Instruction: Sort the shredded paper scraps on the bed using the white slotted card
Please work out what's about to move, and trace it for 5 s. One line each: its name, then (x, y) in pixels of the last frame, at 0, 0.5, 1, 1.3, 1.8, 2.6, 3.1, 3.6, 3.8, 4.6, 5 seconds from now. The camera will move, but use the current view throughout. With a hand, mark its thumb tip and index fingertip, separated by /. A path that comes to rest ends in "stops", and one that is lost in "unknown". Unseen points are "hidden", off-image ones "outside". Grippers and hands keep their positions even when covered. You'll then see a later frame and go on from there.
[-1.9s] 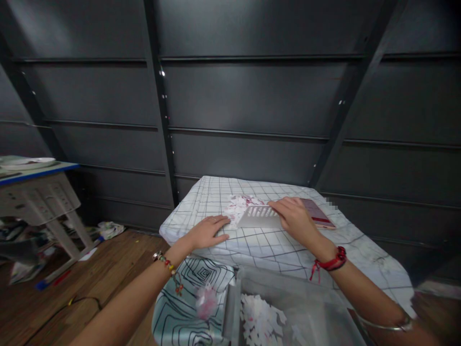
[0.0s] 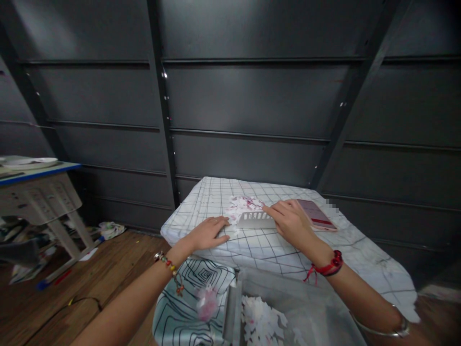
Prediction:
white slotted card: (256, 220) (261, 220) (258, 220) (256, 220) (267, 224) (289, 242) (252, 215) (254, 215) (248, 213) (260, 217) (261, 216)
left hand: (228, 238)/(230, 227) (229, 238)/(231, 226) (228, 238)/(231, 225) (229, 238)/(231, 225) (230, 245)/(231, 225) (230, 234)/(233, 222) (222, 224)/(221, 213) stops
right hand: (278, 214)/(263, 210) (281, 214)/(266, 210) (279, 215)/(265, 212) (278, 213)/(263, 210) (287, 218)/(274, 216) (310, 229)/(296, 229) (271, 210)/(258, 207) (270, 209)/(258, 206) (262, 208)/(253, 204) (280, 213)/(266, 208) (281, 211)/(267, 206)

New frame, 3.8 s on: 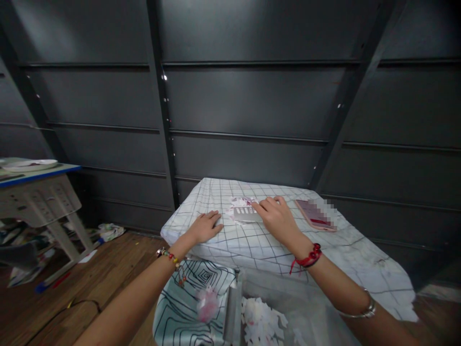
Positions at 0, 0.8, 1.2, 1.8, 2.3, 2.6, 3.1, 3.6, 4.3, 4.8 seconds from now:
white slotted card: (248, 213) (260, 218) (260, 217) (262, 219) (272, 217) (266, 218) (288, 241) (258, 214) (257, 223) (261, 217)
left hand: (222, 225)/(221, 216) (222, 225)/(221, 217) (222, 225)/(221, 217) (222, 227)/(237, 226) (219, 227)/(231, 217) (221, 227)/(228, 219) stops
right hand: (261, 208)/(253, 205) (279, 213)/(265, 208) (280, 212)/(266, 207) (282, 214)/(267, 210) (293, 210)/(277, 205) (286, 213)/(270, 209) (304, 225)/(290, 225) (276, 209)/(263, 205) (275, 216)/(261, 212) (280, 213)/(265, 209)

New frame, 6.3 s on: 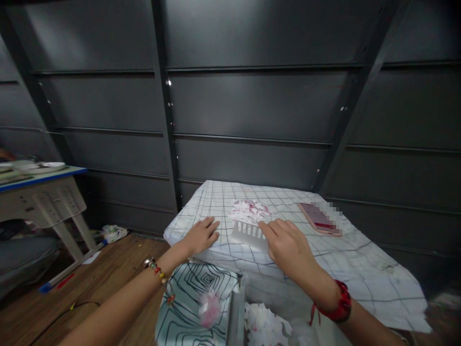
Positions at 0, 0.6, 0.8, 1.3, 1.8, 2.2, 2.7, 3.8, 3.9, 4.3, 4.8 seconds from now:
white slotted card: (251, 235) (262, 228) (272, 219) (276, 208) (274, 205) (268, 212) (270, 210) (272, 267) (271, 270) (271, 276) (274, 216)
left hand: (217, 233)/(219, 224) (211, 234)/(214, 225) (214, 231)/(218, 221) (231, 233)/(225, 218) unknown
right hand: (275, 233)/(260, 229) (285, 227)/(270, 217) (294, 217)/(279, 209) (294, 206)/(282, 198) (291, 208)/(282, 199) (287, 209)/(280, 204) (285, 202)/(280, 200) (297, 256)/(276, 252) (297, 266)/(273, 261) (298, 276)/(272, 268) (283, 205)/(277, 203)

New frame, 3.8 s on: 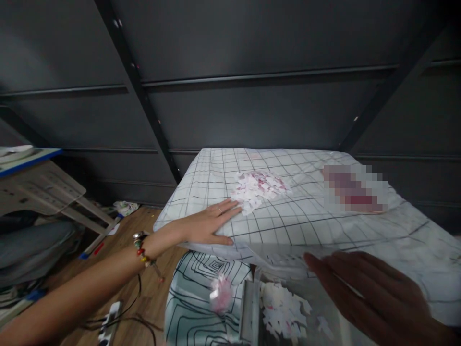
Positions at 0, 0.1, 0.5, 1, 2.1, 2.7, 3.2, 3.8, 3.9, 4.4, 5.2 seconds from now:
white slotted card: (288, 261) (288, 266) (288, 273) (293, 198) (271, 193) (276, 191) stops
pile of white and pink paper scraps: (259, 188) (259, 188) (259, 188) (250, 188) (246, 188) stops
left hand: (231, 242)/(242, 208) (230, 237)/(240, 209) (229, 225)/(238, 209) (226, 219)/(231, 193) (223, 285)/(245, 281) (219, 281)/(231, 266) (219, 302)/(238, 281) (219, 277)/(239, 271) (219, 273)/(238, 266) (233, 291)/(242, 292) (236, 171)/(241, 170)
right hand: (347, 289)/(307, 272) (352, 315)/(303, 288) (354, 334)/(301, 302) (321, 195)/(308, 190) (289, 186)/(279, 170) (318, 278)/(304, 274) (322, 288)/(299, 280) (316, 278)/(289, 270) (314, 276)/(290, 270) (319, 284)/(292, 275) (296, 170)/(294, 171)

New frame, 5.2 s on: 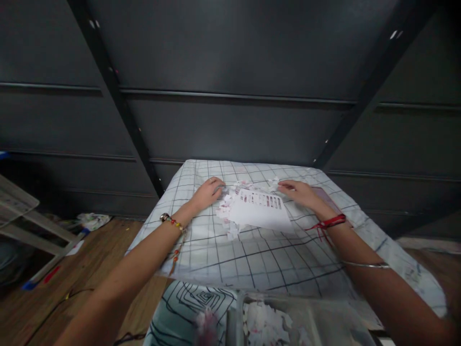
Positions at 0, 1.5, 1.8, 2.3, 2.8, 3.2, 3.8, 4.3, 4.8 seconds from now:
white slotted card: (259, 209) (272, 208) (273, 208) (268, 204) (273, 208) (274, 214) (272, 209) (270, 214) (269, 219)
left hand: (222, 188)/(227, 186) (224, 197)/(225, 192) (221, 201)/(222, 195) (217, 201)/(218, 195) stops
right hand: (279, 188)/(278, 188) (282, 191)/(281, 187) (285, 197)/(284, 195) (282, 192)/(287, 188) (284, 194)/(289, 190) (286, 197)/(290, 193) (288, 197)/(292, 192) (290, 203)/(275, 194) (296, 204)/(267, 199)

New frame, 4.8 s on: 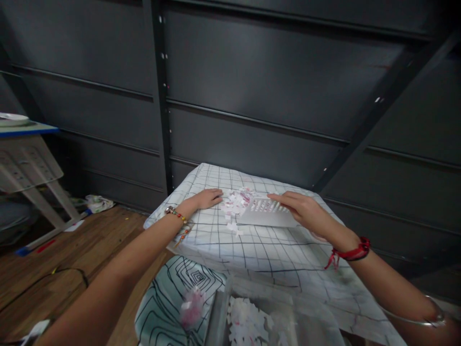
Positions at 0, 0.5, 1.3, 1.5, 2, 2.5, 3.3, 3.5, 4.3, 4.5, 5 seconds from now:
white slotted card: (267, 212) (269, 223) (265, 224) (267, 222) (268, 222) (265, 223) (280, 248) (285, 247) (265, 222) (257, 219) (249, 243)
pile of white and pink paper scraps: (237, 204) (242, 204) (241, 204) (240, 205) (241, 205) (242, 203) (247, 203) (247, 203) (242, 204) (240, 203) (238, 207)
right hand: (289, 204)/(267, 196) (295, 215)/(270, 205) (292, 219)/(268, 210) (294, 218)/(269, 208) (295, 218)/(271, 208) (292, 217)/(268, 209) (318, 242)/(288, 235) (322, 243)/(291, 231) (294, 221)/(269, 210) (282, 219)/(259, 210) (282, 242)/(256, 233)

